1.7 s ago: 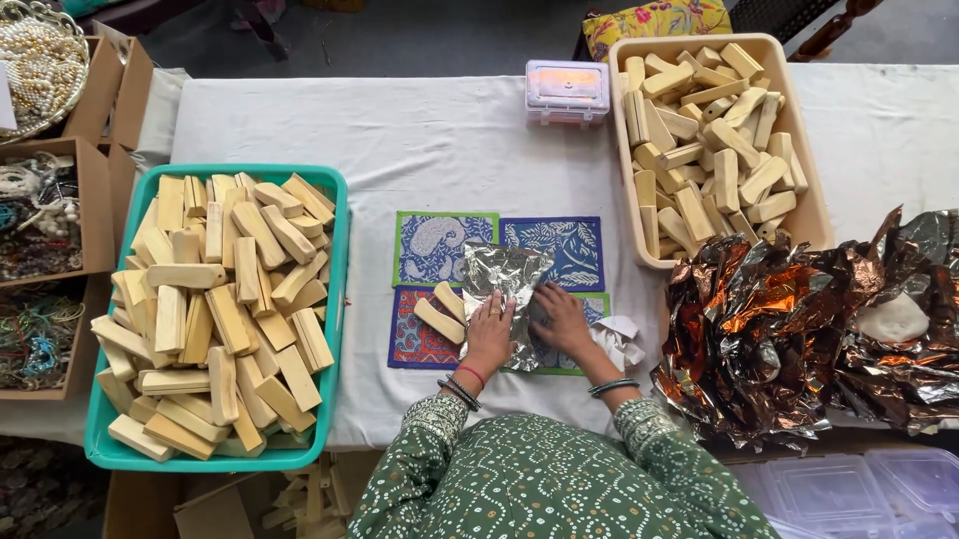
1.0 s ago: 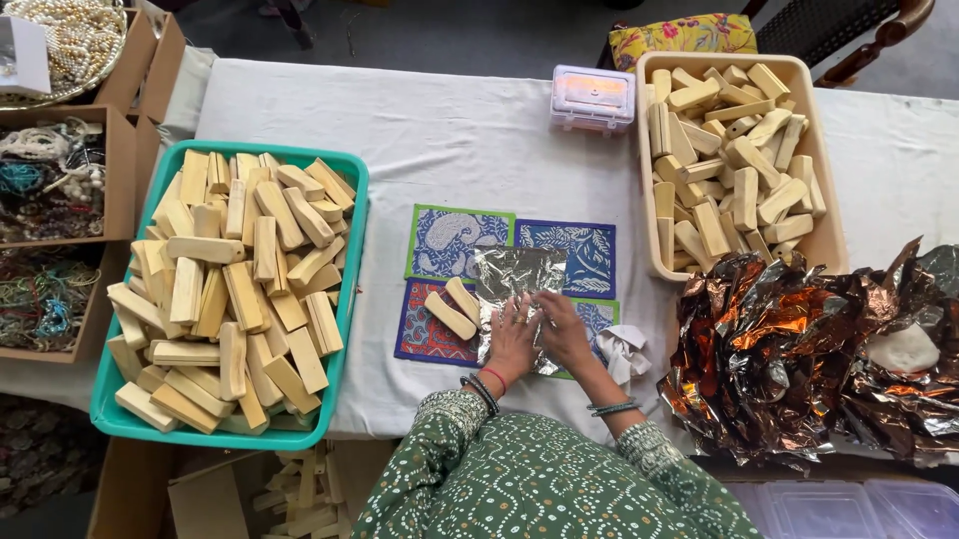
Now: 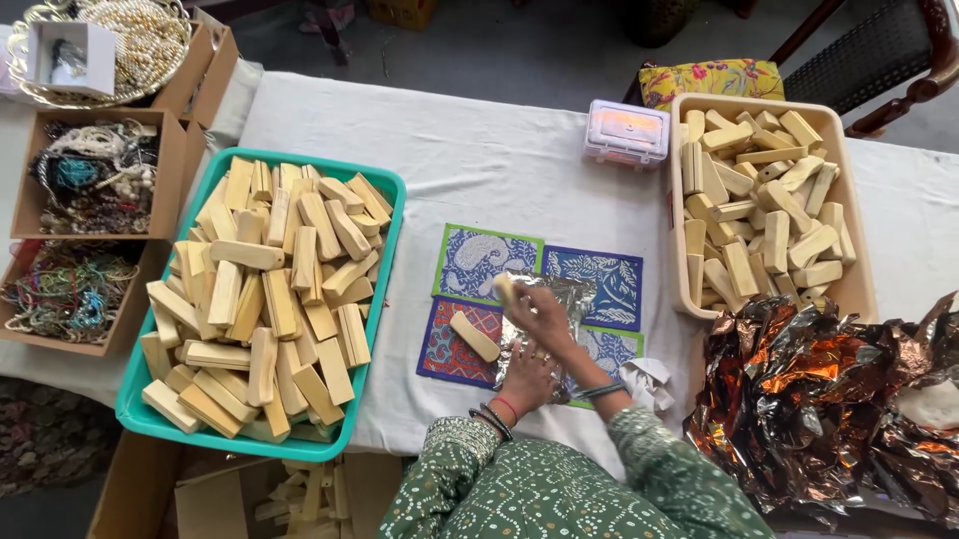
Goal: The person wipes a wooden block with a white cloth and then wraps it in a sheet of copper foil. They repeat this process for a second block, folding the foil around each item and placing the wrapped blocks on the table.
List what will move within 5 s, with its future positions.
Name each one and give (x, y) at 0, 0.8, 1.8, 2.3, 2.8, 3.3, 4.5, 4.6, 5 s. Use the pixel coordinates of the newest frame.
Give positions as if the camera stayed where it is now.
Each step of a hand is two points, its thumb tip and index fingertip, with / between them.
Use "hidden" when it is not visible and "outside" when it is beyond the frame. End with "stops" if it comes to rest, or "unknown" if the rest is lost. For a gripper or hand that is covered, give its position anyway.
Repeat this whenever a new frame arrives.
wooden block: (511, 293) (538, 300) (541, 297) (546, 299) (541, 296) (541, 302) (543, 305) stops
left hand: (557, 384)/(557, 351) (556, 382)/(560, 345) (559, 382)/(561, 345) (558, 383)/(562, 345) (549, 375)/(558, 341) (532, 300)/(544, 272) (523, 308)/(529, 296) stops
right hand: (509, 311)/(517, 289) (543, 312)/(538, 292) (548, 299)/(545, 282) (563, 287)/(559, 282) (557, 308)/(556, 295) (560, 315)/(558, 297) (556, 305)/(559, 297) (558, 307)/(563, 300) (572, 288)/(584, 291)

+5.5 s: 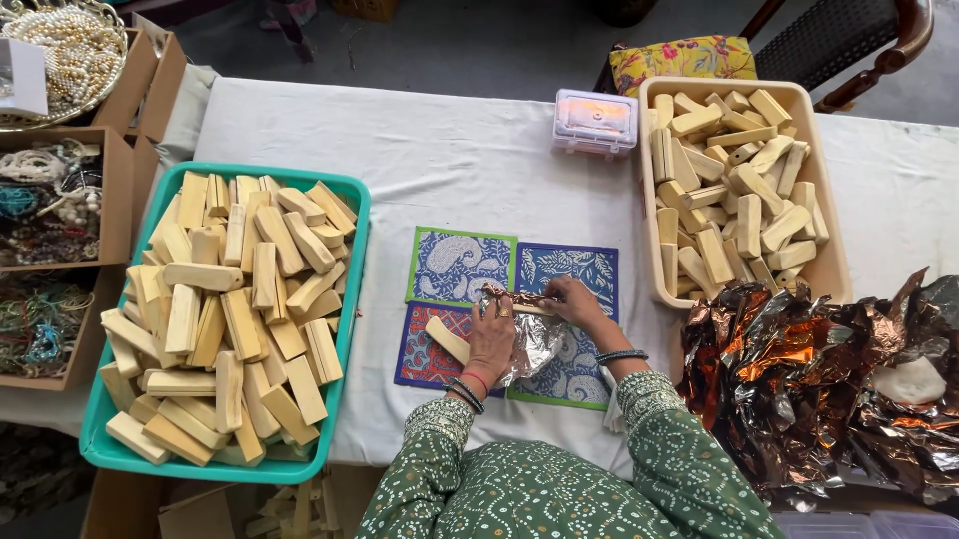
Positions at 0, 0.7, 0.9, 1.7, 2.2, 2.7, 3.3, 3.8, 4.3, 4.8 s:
copper and silver foil sheet: (527, 332) (515, 336) (518, 338) (529, 352) (529, 350) (539, 358) (522, 350) (517, 352) stops
left hand: (506, 324)/(506, 301) (523, 376)/(530, 346) (530, 388)/(537, 363) (512, 325)/(517, 292) (515, 324)/(520, 302) (526, 325)/(527, 324) (516, 387)/(521, 380) (511, 387)/(517, 377) (510, 390)/(520, 374) (512, 388)/(516, 382)
right hand: (539, 306)/(546, 298) (540, 322)/(545, 307) (544, 324)/(547, 309) (547, 327)/(547, 315) (545, 328)/(547, 317) (544, 344)/(547, 319) (538, 337)/(538, 313) (536, 344)/(530, 322) (533, 355)/(532, 339) (531, 357)/(527, 332)

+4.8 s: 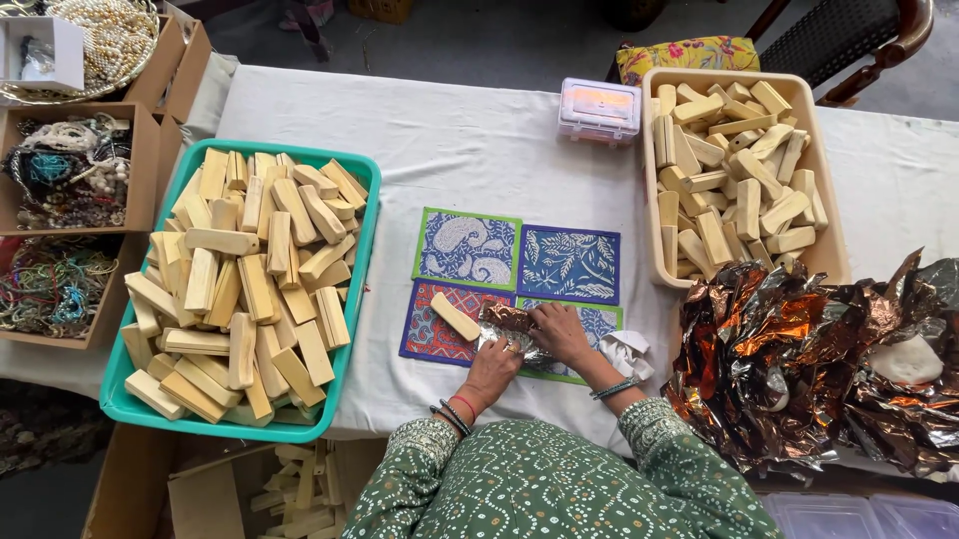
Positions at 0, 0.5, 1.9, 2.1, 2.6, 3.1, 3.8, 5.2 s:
copper and silver foil sheet: (512, 328) (521, 289) (520, 294) (519, 297) (515, 302) (519, 303) (521, 324) (440, 282)
left hand: (513, 364)/(517, 358) (524, 332)/(535, 314) (520, 341)/(526, 319) (521, 341)/(526, 319) (523, 341)/(527, 320) (519, 351)/(524, 335) (498, 322)/(497, 302) (427, 274)/(423, 268)
right hand: (532, 334)/(529, 310) (544, 292)/(540, 272) (541, 292)/(546, 277) (539, 299)/(538, 283) (535, 318)/(537, 303) (535, 317)/(540, 295) (540, 348)/(532, 330) (462, 300)/(462, 278)

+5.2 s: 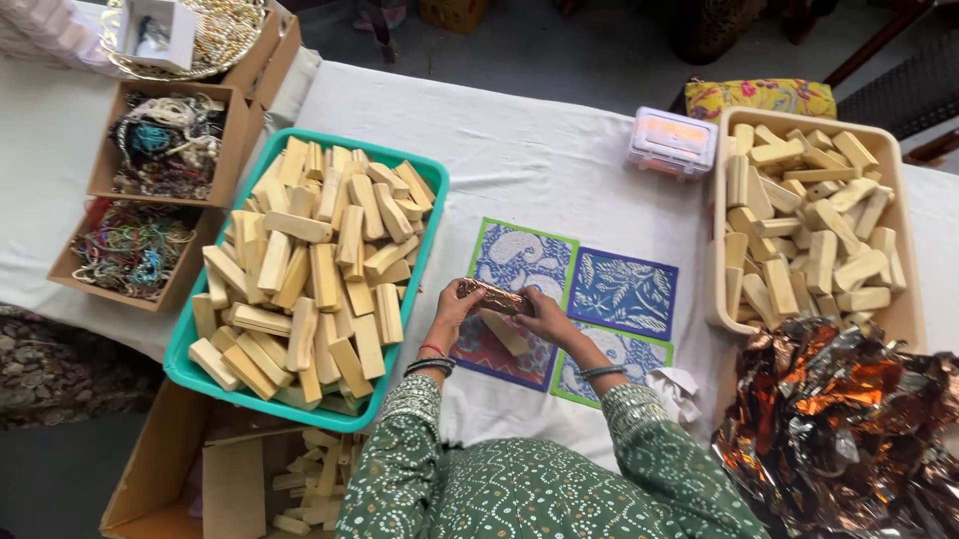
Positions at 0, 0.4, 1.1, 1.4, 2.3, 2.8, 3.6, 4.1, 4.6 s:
left hand: (483, 289)/(478, 282) (482, 302)/(483, 270) (475, 303)/(480, 282) (475, 301)/(481, 280) (476, 301)/(482, 288) (473, 298)/(481, 265) (478, 286)/(471, 287) (484, 301)/(484, 287) (473, 293)/(462, 255)
right hand: (516, 319)/(518, 297) (502, 305)/(507, 287) (509, 310)/(512, 284) (523, 313)/(523, 289) (505, 312)/(506, 284) (503, 305)/(504, 291) (502, 301)/(496, 269) (502, 303)/(499, 287) (494, 300)/(496, 299)

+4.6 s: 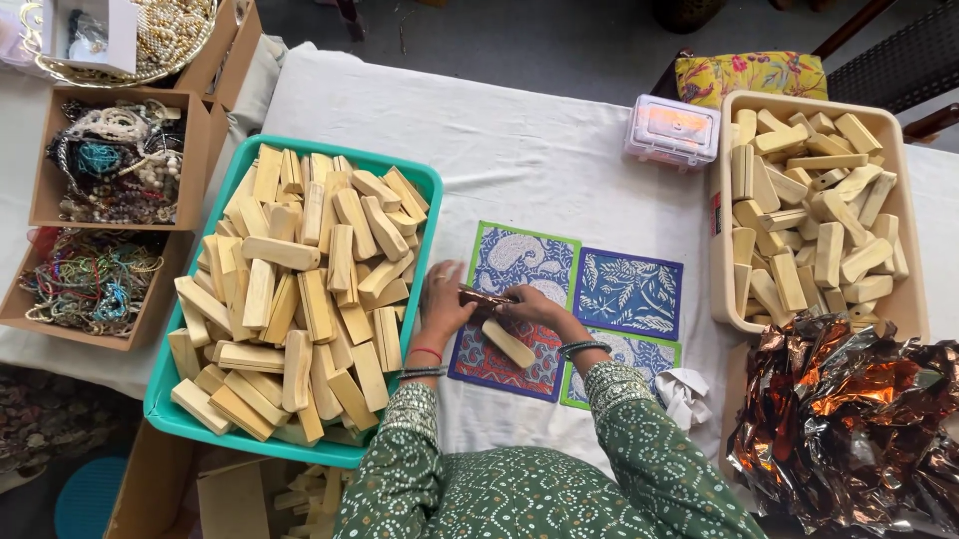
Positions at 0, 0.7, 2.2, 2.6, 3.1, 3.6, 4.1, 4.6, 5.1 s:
wooden block: (509, 343) (509, 343) (513, 349) (595, 374) (622, 386) (640, 399) (656, 406) (744, 447) (744, 447)
copper and silver foil sheet: hidden hidden hidden hidden hidden hidden (885, 456) (952, 468) (779, 392)
left hand: (475, 303)/(463, 264) (462, 311)/(467, 288) (492, 321)/(487, 288) (496, 314)/(487, 286) (518, 320)/(513, 307) (585, 353)/(584, 345) (585, 359)/(584, 351) (644, 380)/(645, 368) (641, 355)/(640, 323)
right hand: (498, 309)/(499, 306) (508, 310)/(519, 291) (513, 368)/(525, 342) (583, 387)/(595, 371) (610, 391)/(618, 379) (858, 438)/(929, 454) (908, 468)/(895, 468) outside/(954, 501) (865, 447)/(868, 436)

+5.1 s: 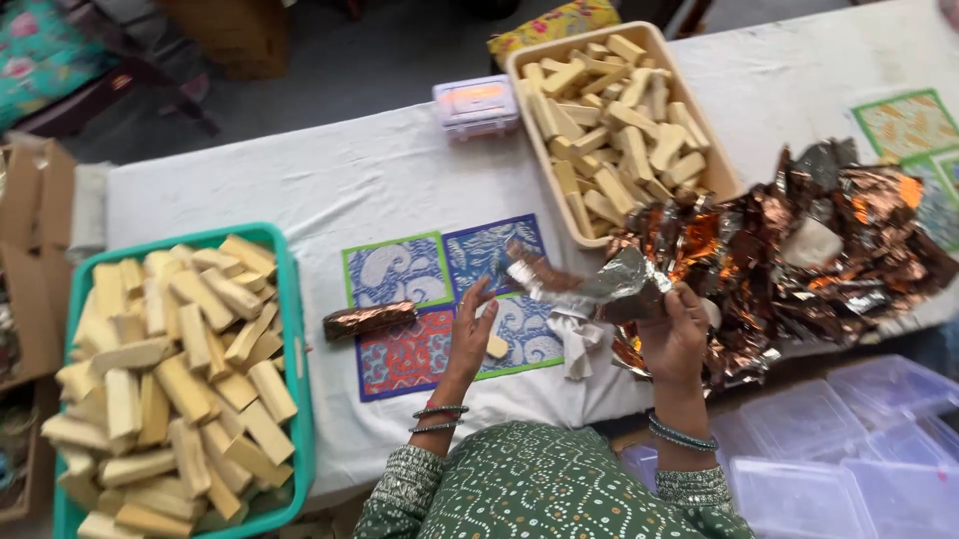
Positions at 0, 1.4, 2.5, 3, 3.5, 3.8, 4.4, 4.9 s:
wooden block: (493, 346) (462, 335) (500, 297) (467, 305) (476, 296) (464, 295) stops
copper and silver foil sheet: (602, 283) (416, 329) (488, 339) (480, 345) (486, 337) (484, 336) (483, 330) (473, 329)
left hand: (494, 304)/(488, 277) (401, 311)/(403, 323) (473, 310)/(470, 311) (477, 313)/(470, 317) (465, 313)/(460, 311) (463, 315)/(457, 312) (485, 327)/(486, 316) (495, 357)/(489, 330)
right hand: (675, 296)/(673, 286) (474, 353)/(475, 323) (504, 312)/(512, 294) (474, 309)/(469, 306) (493, 312)/(493, 291) (485, 308)/(479, 291) stops

